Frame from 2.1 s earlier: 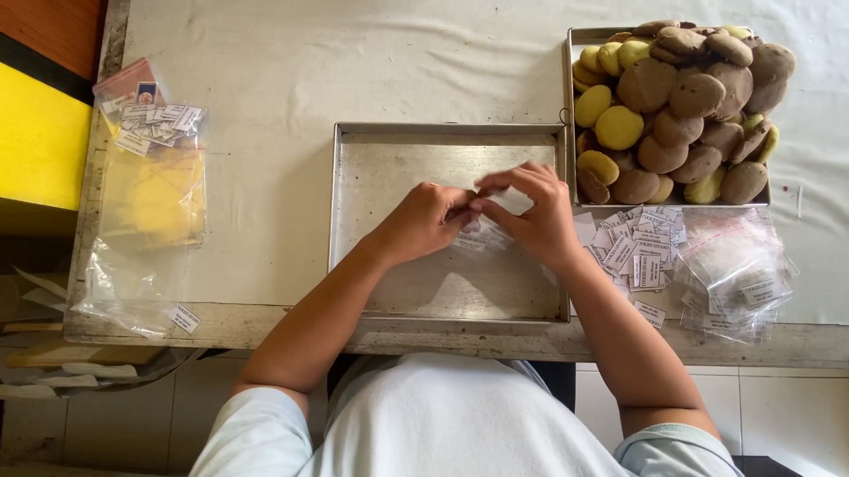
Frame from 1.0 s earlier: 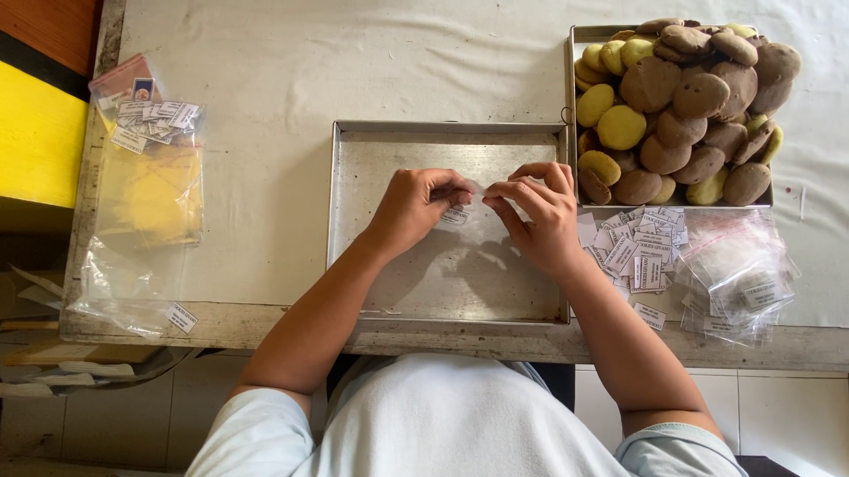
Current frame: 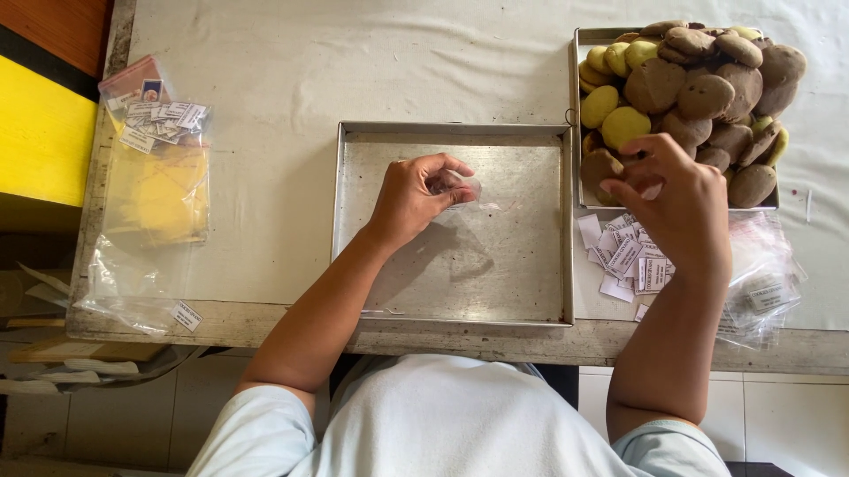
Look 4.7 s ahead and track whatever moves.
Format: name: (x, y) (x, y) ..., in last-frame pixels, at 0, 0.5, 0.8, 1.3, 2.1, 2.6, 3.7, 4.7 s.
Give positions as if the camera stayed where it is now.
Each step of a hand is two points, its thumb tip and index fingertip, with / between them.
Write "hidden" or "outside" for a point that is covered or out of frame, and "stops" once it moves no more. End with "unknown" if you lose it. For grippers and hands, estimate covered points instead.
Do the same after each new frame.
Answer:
small clear plastic bag with label: (459, 189) (468, 201) (474, 205) (484, 208) (489, 213) (492, 213) (493, 210) (484, 189)
round brown cookie: (601, 174) (512, 189) (507, 202) (498, 201) (501, 196) (493, 204) (495, 203) (470, 199)
left hand: (477, 199)/(471, 178) (481, 205)/(481, 185) (481, 206)/(482, 184) (490, 222)/(495, 177) (477, 186)/(476, 182) (469, 184)/(463, 189) (479, 201)/(460, 189) (457, 165)/(480, 174)
right hand: (604, 186)/(628, 154) (520, 203)/(532, 181) (519, 212)/(523, 194) (513, 212)/(516, 195) (509, 203)/(517, 191) (499, 210)/(507, 194) (502, 198)/(510, 190) (550, 185)/(493, 184)

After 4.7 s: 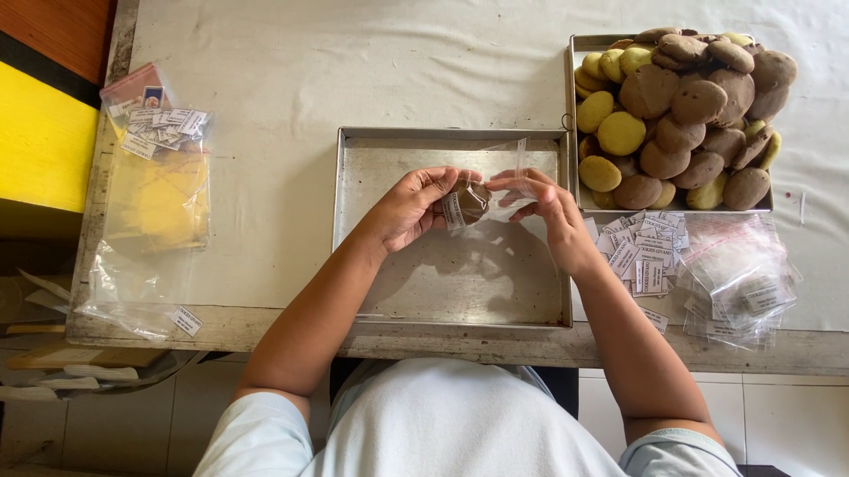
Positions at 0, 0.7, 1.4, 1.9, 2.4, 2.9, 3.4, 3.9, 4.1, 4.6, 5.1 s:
small clear plastic bag with label: (483, 192) (490, 201) (494, 199) (494, 212) (494, 223) (490, 202) (493, 187) (489, 191) (490, 191) (491, 184) (505, 186)
round brown cookie: (468, 203) (475, 210) (474, 211) (477, 221) (478, 231) (476, 211) (492, 197) (493, 206) (492, 207) (492, 203) (506, 202)
left hand: (456, 169)/(478, 178) (467, 179)/(489, 183) (474, 197)/(487, 188) (482, 211)/(495, 201) (488, 225)/(498, 219) (479, 202)/(489, 189) (468, 188)/(470, 181) (472, 178)/(487, 182) (467, 176)/(488, 183) (459, 169)/(466, 167) (453, 167)/(440, 112)
right hand: (547, 188)/(492, 188) (495, 202)/(500, 196) (552, 164)/(548, 148) (520, 179)/(539, 160) (494, 204)/(526, 151) (507, 192)/(546, 137) (513, 182)/(518, 172) (516, 178)/(524, 174) (516, 178)/(533, 168) (514, 182)/(544, 165) (529, 177)/(563, 158)

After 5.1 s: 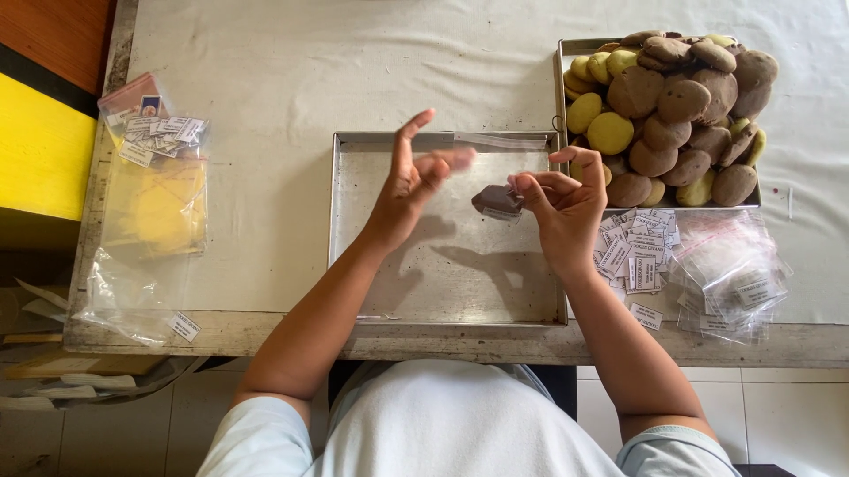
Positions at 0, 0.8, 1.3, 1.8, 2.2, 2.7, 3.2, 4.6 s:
small clear plastic bag with label: (496, 186) (487, 182) (485, 194) (484, 201) (487, 209) (485, 201) (466, 198) (375, 167)
round brown cookie: (497, 201) (489, 199) (485, 200) (483, 206) (495, 205) (497, 196) (474, 191) (374, 162)
left hand: (445, 167)/(431, 115) (466, 188)/(471, 167) (462, 184)/(466, 183) (462, 181)/(459, 195) (470, 192)/(469, 186) (462, 177)/(477, 186) (443, 188)/(452, 180) (417, 191)/(385, 149)
right hand: (520, 176)/(552, 158) (504, 192)/(510, 177) (502, 190)/(507, 177) (505, 188)/(511, 190) (515, 179)/(516, 191) (516, 177)/(516, 184) (504, 182)/(506, 168) (511, 187)/(514, 163)

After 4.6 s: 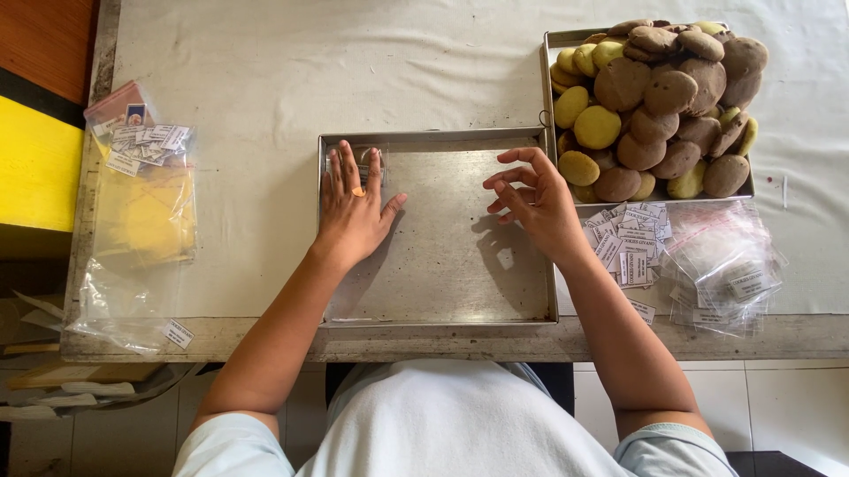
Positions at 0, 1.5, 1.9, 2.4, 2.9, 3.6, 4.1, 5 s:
small clear plastic bag with label: (361, 170) (368, 170) (379, 185) (448, 209) (453, 215) (456, 224) (459, 213) (454, 210)
round brown cookie: (359, 164) (369, 166) (380, 181) (444, 210) (451, 215) (458, 213) (469, 203) (459, 200)
left hand: (404, 192)/(371, 151) (375, 187)/(359, 157) (389, 203)/(380, 179) (448, 223)/(453, 183) (447, 229)/(440, 212) (454, 216)/(458, 219) (439, 216)/(453, 173) (444, 236)/(448, 169)
right hand: (497, 187)/(500, 161) (499, 186)/(499, 161) (496, 187)/(498, 161) (461, 213)/(468, 195) (472, 203)/(473, 204) (469, 210)/(478, 170) (479, 198)/(494, 155) (470, 206)/(495, 150)

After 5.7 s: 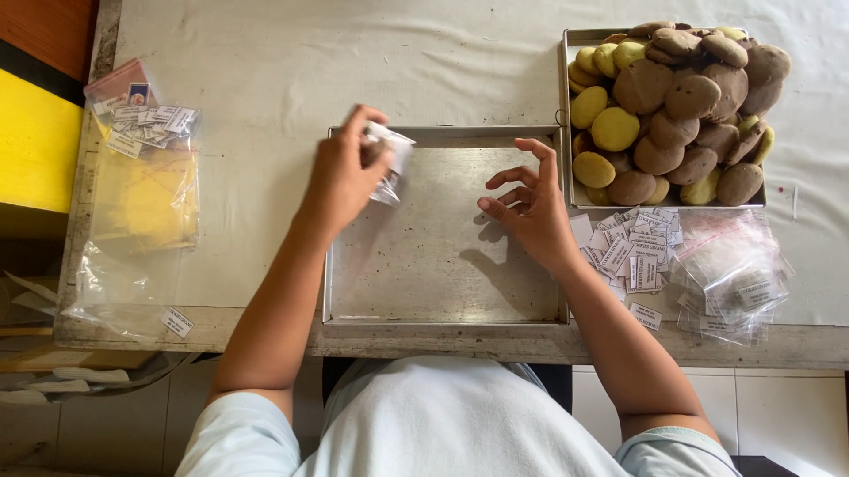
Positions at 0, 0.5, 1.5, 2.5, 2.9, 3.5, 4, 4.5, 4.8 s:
small clear plastic bag with label: (383, 162) (341, 156) (339, 156) (330, 162) stops
round brown cookie: (378, 156) hidden hidden (331, 152) stops
small clear plastic bag with label: hidden hidden hidden hidden hidden (727, 274) (748, 276) (737, 174) (497, 183)
left hand: (391, 154)/(388, 123) (340, 156)/(331, 116) (341, 164)/(303, 91) (423, 170)/(409, 114) (419, 175)/(426, 143) (421, 183)/(429, 151) (422, 185)/(431, 155) (452, 205)/(458, 165) (446, 186)/(460, 143)
right hand: (482, 203)/(521, 145) (485, 200)/(520, 144) (485, 201)/(511, 155) (491, 199)/(516, 156) (749, 186)/(769, 176) (713, 262)/(745, 252) (767, 249)/(778, 246) (764, 172)/(793, 166) (517, 167)/(527, 163)

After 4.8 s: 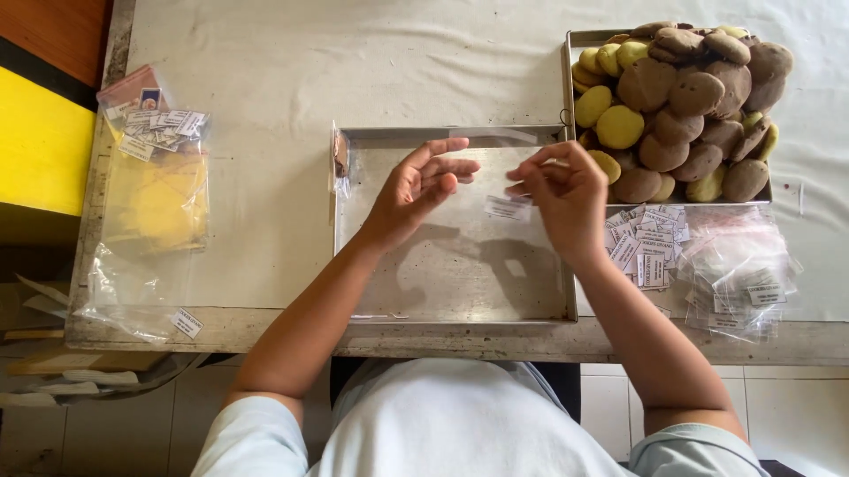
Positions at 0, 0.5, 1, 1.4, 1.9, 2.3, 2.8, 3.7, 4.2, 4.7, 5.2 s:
small clear plastic bag with label: (504, 183) (469, 198) (466, 201) (469, 202) (461, 190) (460, 207) (457, 214) (460, 213) (458, 213) (458, 214) (449, 175)
left hand: (455, 184)/(467, 143) (451, 180)/(448, 154) (457, 180)/(461, 157) (461, 198)/(458, 173) (462, 198)/(468, 190) (431, 165)/(442, 144) (439, 172)/(463, 159) (441, 173)/(468, 165) (442, 176)/(471, 169) (447, 178)/(476, 179) (416, 151)/(437, 135)
right hand: (524, 167)/(534, 163) (484, 202)/(503, 176) (482, 203)/(494, 183) (486, 195)/(484, 188) (482, 205)/(470, 195) (485, 201)/(467, 183) (474, 210)/(462, 193) (471, 215)/(459, 194) (475, 219)/(467, 207) (475, 220)/(467, 210) (503, 199)/(481, 195)

